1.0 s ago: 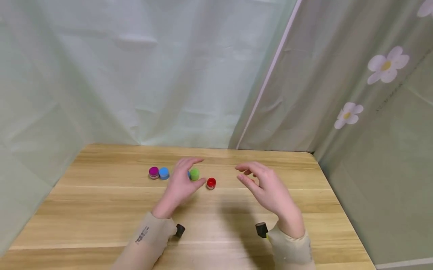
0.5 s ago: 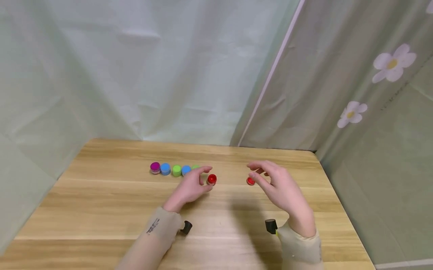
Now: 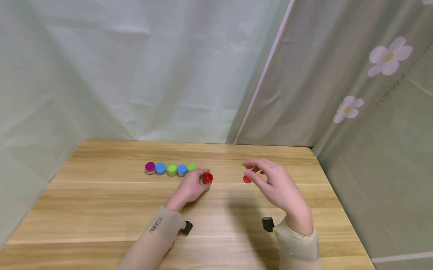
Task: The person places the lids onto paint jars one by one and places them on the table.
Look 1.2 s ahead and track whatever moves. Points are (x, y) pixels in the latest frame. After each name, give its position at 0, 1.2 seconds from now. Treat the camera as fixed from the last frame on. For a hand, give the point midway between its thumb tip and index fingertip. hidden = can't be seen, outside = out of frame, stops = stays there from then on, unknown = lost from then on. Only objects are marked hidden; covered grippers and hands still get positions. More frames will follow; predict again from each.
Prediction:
small clear jar of red paint: (208, 178) (200, 163)
left hand: (202, 179) (196, 165)

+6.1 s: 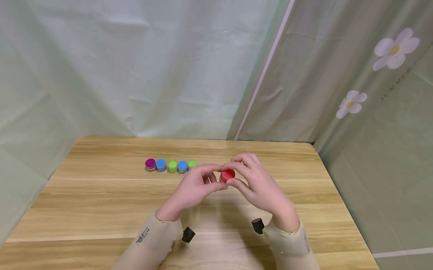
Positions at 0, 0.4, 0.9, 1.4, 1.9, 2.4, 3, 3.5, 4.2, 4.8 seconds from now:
right hand: (216, 177) (218, 176) (217, 170) (217, 177) (219, 167) (217, 176) (217, 175) (217, 170) (215, 179) (215, 178)

